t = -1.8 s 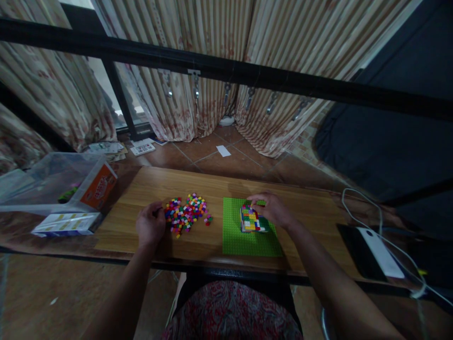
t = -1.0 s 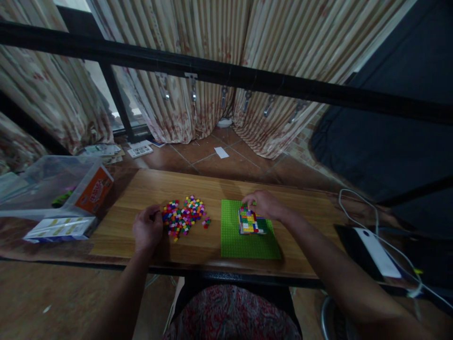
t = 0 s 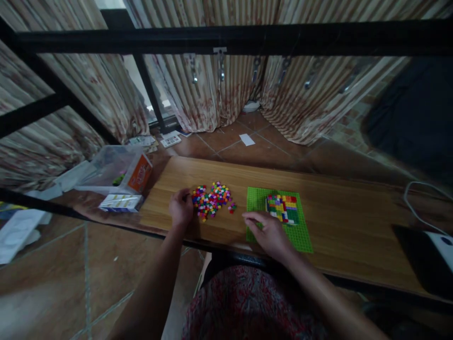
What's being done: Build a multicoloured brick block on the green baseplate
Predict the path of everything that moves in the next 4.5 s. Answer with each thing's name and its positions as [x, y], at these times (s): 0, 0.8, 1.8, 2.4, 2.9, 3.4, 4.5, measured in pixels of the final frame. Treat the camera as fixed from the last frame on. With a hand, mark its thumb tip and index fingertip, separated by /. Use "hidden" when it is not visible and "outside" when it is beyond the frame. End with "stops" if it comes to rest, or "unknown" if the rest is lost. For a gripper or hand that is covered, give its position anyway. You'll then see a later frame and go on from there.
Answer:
small yellow brick: [204, 220] [205, 221] [260, 209] [283, 193] [281, 195] stops
right hand: [248, 220]/[242, 218] [203, 224]/[205, 225] [263, 211]/[255, 207] [286, 193]/[282, 192] [283, 196]/[279, 196] [281, 195]/[278, 194] [285, 193]/[285, 189]

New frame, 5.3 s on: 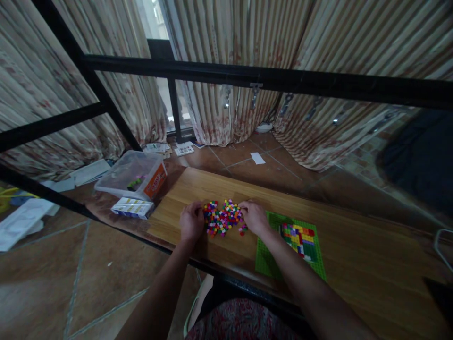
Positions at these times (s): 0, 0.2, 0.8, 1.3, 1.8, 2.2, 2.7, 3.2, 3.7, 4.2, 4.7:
small orange-yellow brick: hidden hidden [238, 208] [242, 218] [256, 254] [281, 278] [313, 240] [300, 227] stops
left hand: [200, 210]/[203, 207] [200, 210]/[204, 207] [200, 209]/[203, 206] [197, 208]/[193, 202] [260, 262]/[257, 260] [286, 272]/[278, 274] [264, 259]/[258, 257] [256, 255]/[250, 254] [255, 256]/[249, 256] [255, 255]/[249, 255] [259, 253]/[255, 253]
right hand: [244, 209]/[237, 210] [241, 208]/[236, 210] [239, 210]/[235, 211] [244, 219]/[239, 221] [259, 260]/[255, 253] [289, 273]/[283, 276] [315, 243]/[306, 241] [301, 229]/[296, 231] [299, 229]/[299, 226] [299, 223]/[293, 223] [299, 224]/[293, 225]

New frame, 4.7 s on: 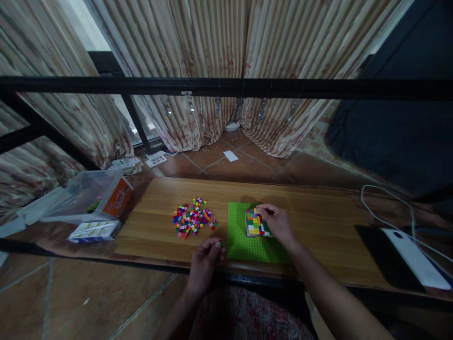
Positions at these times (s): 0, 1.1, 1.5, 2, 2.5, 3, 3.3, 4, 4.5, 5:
small yellow brick: hidden hidden hidden [205, 201] [234, 219] [254, 211] stops
left hand: [223, 242]/[223, 244] [208, 245]/[209, 248] [202, 233]/[204, 231] stops
right hand: [257, 208]/[255, 211] [216, 243]/[214, 244] [211, 223]/[205, 222] [206, 203]/[204, 204] [236, 220]/[228, 220] [258, 211]/[253, 211] [258, 212]/[253, 212] [256, 212]/[257, 205] [257, 208]/[256, 205] [255, 210]/[255, 210]

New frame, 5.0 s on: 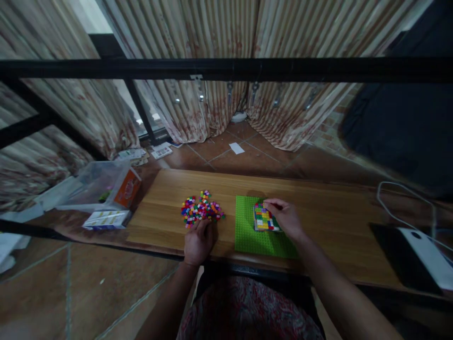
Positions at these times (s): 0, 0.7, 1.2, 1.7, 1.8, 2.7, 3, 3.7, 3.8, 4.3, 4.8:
small blue brick: hidden hidden [185, 212] [233, 234] [249, 244] [277, 211] [268, 208] stops
left hand: [211, 227]/[212, 224] [180, 221]/[183, 218] [184, 215]/[184, 214] [231, 237]/[230, 240] [250, 247]/[249, 252] [257, 209]/[256, 208] [261, 201]/[262, 198] [267, 205]/[267, 203] [267, 205]/[267, 203] [257, 205]/[255, 199] [174, 225]/[171, 219]
right hand: [265, 204]/[264, 205] [260, 222]/[257, 218] [267, 241]/[262, 238] [258, 249]/[250, 240] [255, 252]/[247, 242] [283, 212]/[279, 213] [273, 208]/[269, 208] [273, 204]/[271, 203] [272, 204]/[271, 204] [280, 203]/[277, 203] [245, 233]/[241, 231]

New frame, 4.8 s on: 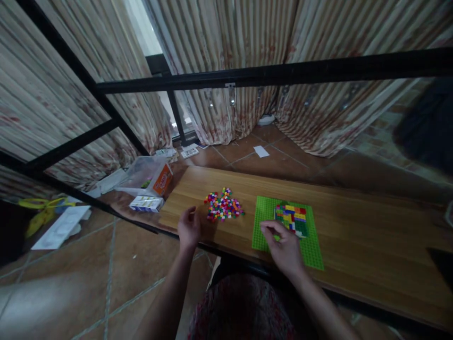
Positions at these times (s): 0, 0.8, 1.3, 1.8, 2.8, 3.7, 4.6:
small red brick: hidden hidden hidden [224, 194] [226, 208] [310, 215] [305, 214]
left hand: [197, 213]/[195, 209] [202, 212]/[205, 209] [209, 213]/[206, 208] [206, 211]/[205, 207] stops
right hand: [263, 229]/[259, 228] [217, 210]/[213, 210] [228, 201]/[223, 202] [228, 194]/[222, 195] [227, 211]/[223, 211] [310, 216]/[306, 216] [306, 214]/[301, 214]

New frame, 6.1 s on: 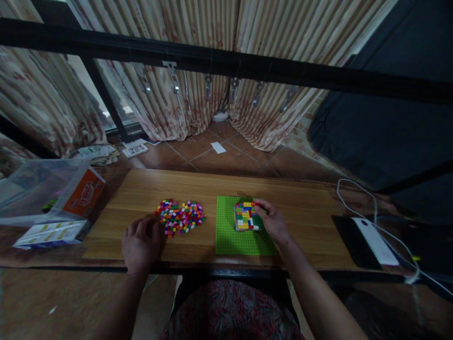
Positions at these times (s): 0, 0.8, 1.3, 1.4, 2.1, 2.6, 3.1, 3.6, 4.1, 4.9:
small orange brick: hidden hidden hidden hidden [197, 209] [195, 208] [245, 213] [263, 209] [258, 207] [259, 208]
right hand: [255, 206]/[252, 202] [260, 202]/[258, 198] [205, 219]/[199, 217] [201, 213]/[196, 214] [200, 210]/[196, 210] [195, 210]/[192, 211] [247, 218]/[242, 213] [262, 209]/[260, 208] [263, 209]/[255, 205] [263, 210]/[260, 193]

